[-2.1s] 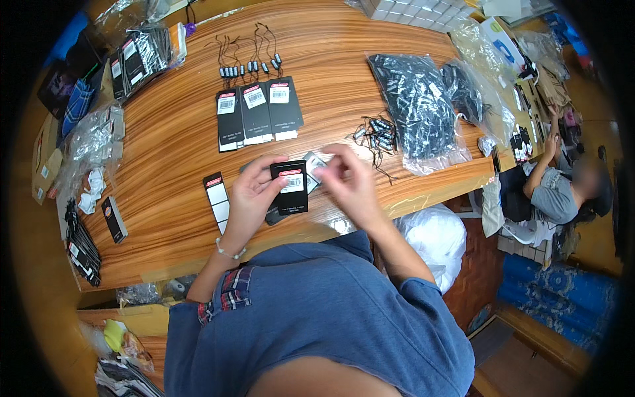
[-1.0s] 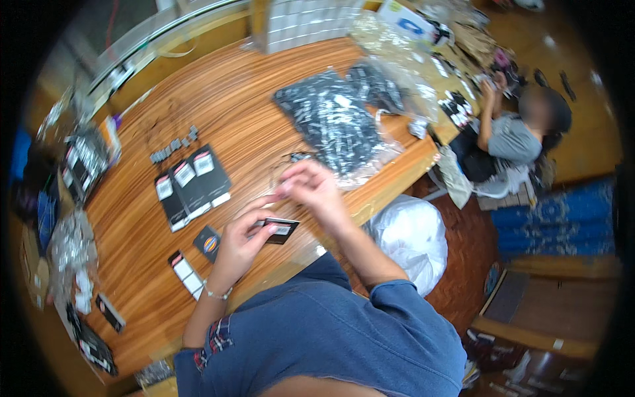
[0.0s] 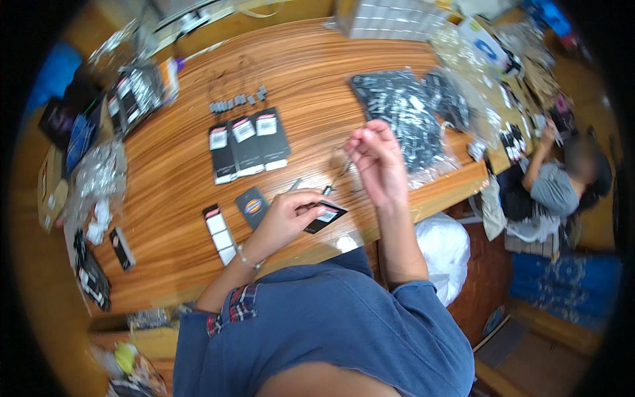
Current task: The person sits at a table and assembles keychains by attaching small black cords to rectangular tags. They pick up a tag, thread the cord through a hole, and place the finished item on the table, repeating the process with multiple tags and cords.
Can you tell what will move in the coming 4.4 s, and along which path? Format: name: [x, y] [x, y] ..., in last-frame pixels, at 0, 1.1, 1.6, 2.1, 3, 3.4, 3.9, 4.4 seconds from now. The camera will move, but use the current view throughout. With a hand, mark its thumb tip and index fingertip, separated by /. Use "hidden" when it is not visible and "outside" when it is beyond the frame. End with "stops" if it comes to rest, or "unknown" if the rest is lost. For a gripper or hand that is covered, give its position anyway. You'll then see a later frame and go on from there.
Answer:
black hang tag with barcode label: [324, 216] [287, 173] [290, 176] [253, 163] [273, 215] [269, 215] [272, 233] [265, 226]
black cord with plastic seal: [332, 185] [304, 183] [298, 197] [292, 200] [279, 207] [298, 203] [289, 217] [265, 206]
narrow tag with white panels: [219, 234] [219, 234] [219, 234] [219, 234] [219, 234] [219, 234] [218, 236] [242, 212]
left hand: [324, 211]/[329, 203] [285, 178]/[280, 167] [289, 188]/[286, 177] [280, 199]/[287, 191] [275, 230]/[268, 202] [221, 237]/[204, 205] [213, 229]/[200, 207] [254, 205]/[248, 195]
right hand: [368, 133]/[370, 125] [299, 174]/[305, 169] [300, 169]/[311, 164] [300, 179]/[295, 171] [338, 154]/[334, 144] [318, 203]/[322, 171] [300, 217]/[300, 189] [269, 199]/[276, 182]

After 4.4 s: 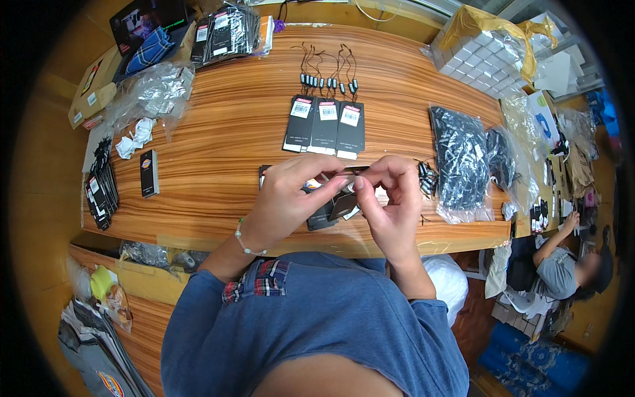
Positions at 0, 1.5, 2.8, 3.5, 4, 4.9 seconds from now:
black hang tag with barcode label: [344, 202] [364, 197] hidden [349, 165] [342, 155] [342, 172]
black cord with plastic seal: [352, 185] [379, 169] [383, 152] [368, 170] [351, 171] [345, 166]
narrow tag with white panels: [332, 181] [319, 155] [357, 183] [371, 186] [330, 186] [357, 183]
left hand: [341, 180]/[340, 168] [342, 192]/[355, 187] [374, 235]/[372, 157] [345, 168]/[348, 151] [333, 168]/[329, 155] [350, 177]/[341, 160]
right hand: [357, 180]/[373, 168] [407, 148]/[402, 150] [405, 158]/[404, 152] [440, 147]/[433, 141] [379, 149]/[373, 147] [399, 145]/[389, 143]

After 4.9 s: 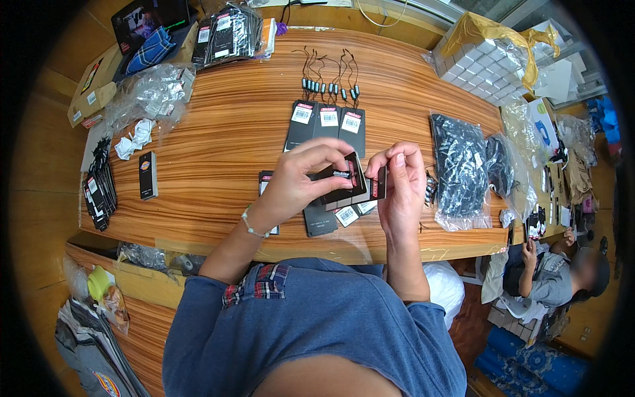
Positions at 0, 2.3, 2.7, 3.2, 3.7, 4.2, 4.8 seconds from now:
black hang tag with barcode label: [342, 181] [328, 207] [324, 212] [334, 205] [325, 204] [335, 202] [318, 132]
black cord with plastic seal: [345, 175] [339, 200] [338, 195] [339, 178] [361, 155] [376, 147] [346, 68]
narrow tag with white panels: [357, 194] hidden hidden hidden hidden [316, 226] [309, 154]
left hand: [350, 186]/[341, 168] [334, 192]/[341, 187] [333, 187]/[341, 187] [332, 174]/[340, 169] [333, 169]/[331, 143] [339, 173]/[345, 158] [329, 109]/[331, 98]
right hand: [399, 155]/[389, 152] [344, 203]/[350, 192] [342, 201]/[350, 193] [365, 199]/[366, 178] [353, 165]/[343, 166] [411, 118]/[398, 123] [389, 27]/[373, 31]

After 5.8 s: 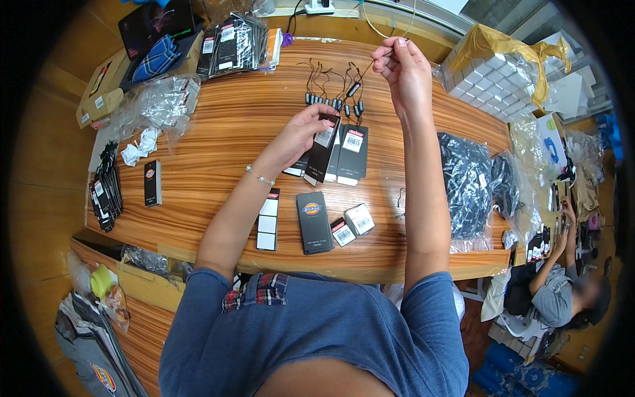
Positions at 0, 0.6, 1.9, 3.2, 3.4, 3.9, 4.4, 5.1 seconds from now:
black cord with plastic seal: [353, 89] [341, 102] [335, 105] stops
black hang tag with barcode label: [314, 222] [314, 222] [314, 221] [327, 232] [330, 236] [335, 238] [407, 235] [390, 262]
black cord with plastic seal: hidden hidden hidden [431, 209] [443, 203] [445, 207] [442, 213] [441, 218]
left hand: [331, 121]/[334, 112] [334, 132]/[327, 119] [307, 214]/[299, 190] [327, 219]/[328, 204] [330, 222]/[332, 209] [337, 226]/[343, 213] [407, 234]/[416, 229] [398, 251]/[405, 249]
right hand: [402, 40]/[385, 42] [362, 49]/[353, 55] [349, 229]/[347, 218] [448, 201]/[446, 200] [485, 194]/[481, 192] [507, 202]/[504, 194] [501, 209]/[497, 198] [495, 204]/[498, 189]

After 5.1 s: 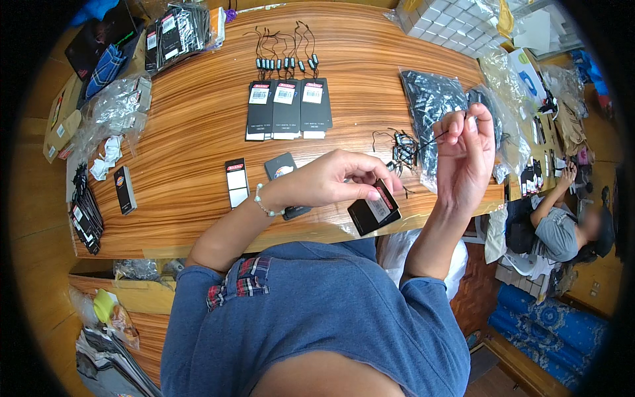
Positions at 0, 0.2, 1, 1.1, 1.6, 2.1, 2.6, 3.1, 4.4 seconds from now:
black hang tag with barcode label: [374, 208] [358, 170] [358, 148] [357, 148] [356, 150] [355, 141] [319, 108] [319, 182] [327, 159]
black cord with plastic seal: [419, 148] [401, 157] [329, 194] [329, 194] [328, 198] [327, 197] [328, 187] [323, 190] [321, 159]
narrow tag with white panels: [237, 184] [237, 184] [237, 184] [237, 184] [237, 184] [237, 184] [237, 184] [237, 184] [312, 137]
left hand: [379, 193]/[387, 190] [360, 159]/[370, 148] [354, 145]/[353, 128] [354, 147]/[354, 130] [353, 147]/[358, 137] [355, 150]/[358, 140] [340, 156]/[352, 153] [280, 166]/[269, 124] [316, 137]/[320, 117]
right hand: [477, 123]/[476, 107] [460, 137]/[473, 119] [372, 146]/[379, 143] [371, 146]/[380, 142] [370, 142]/[380, 136] [369, 137]/[376, 125] [368, 135]/[366, 128] [395, 146]/[402, 134] [339, 127]/[355, 113]

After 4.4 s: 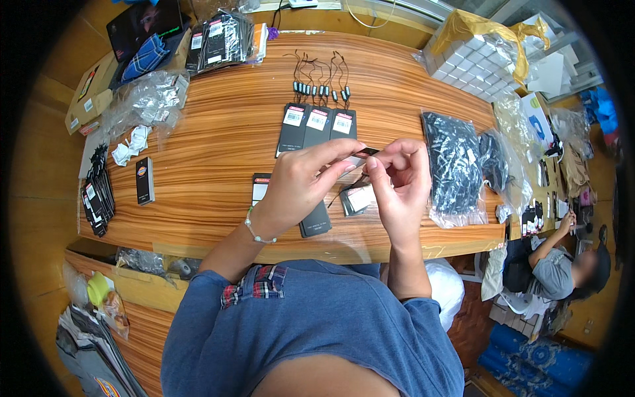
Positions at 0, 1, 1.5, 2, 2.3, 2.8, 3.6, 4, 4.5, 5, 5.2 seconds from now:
black hang tag with barcode label: [357, 186] hidden hidden [340, 181] [342, 205] [367, 207] [347, 173] [333, 147] [337, 160] [331, 160] [331, 161]
black cord with plastic seal: [352, 185] [371, 156] [371, 152] [381, 158] [368, 160] [382, 158] [388, 152] [363, 143] [338, 164] stops
narrow tag with white panels: [349, 164] [322, 135] [312, 146] [329, 157] hidden hidden [367, 187] [346, 172] [370, 156] [363, 171] [351, 180]
left hand: [350, 165]/[356, 148] [345, 173]/[359, 166] [337, 171]/[349, 164] [330, 158]/[332, 151] [336, 165]/[340, 166] [364, 183]/[361, 168] [348, 170]/[349, 164] [330, 156]/[328, 147] [345, 180]/[330, 152] [348, 187]/[336, 162] [346, 182]/[334, 161]
right hand: [371, 159]/[386, 149] [376, 158]/[373, 147] [393, 142]/[392, 143] [440, 137]/[433, 134] [431, 135]/[421, 128] [422, 141]/[417, 135] [450, 142]/[445, 136] [438, 136]/[432, 131] [402, 135]/[395, 133] [414, 133]/[406, 130] [423, 134]/[414, 131]

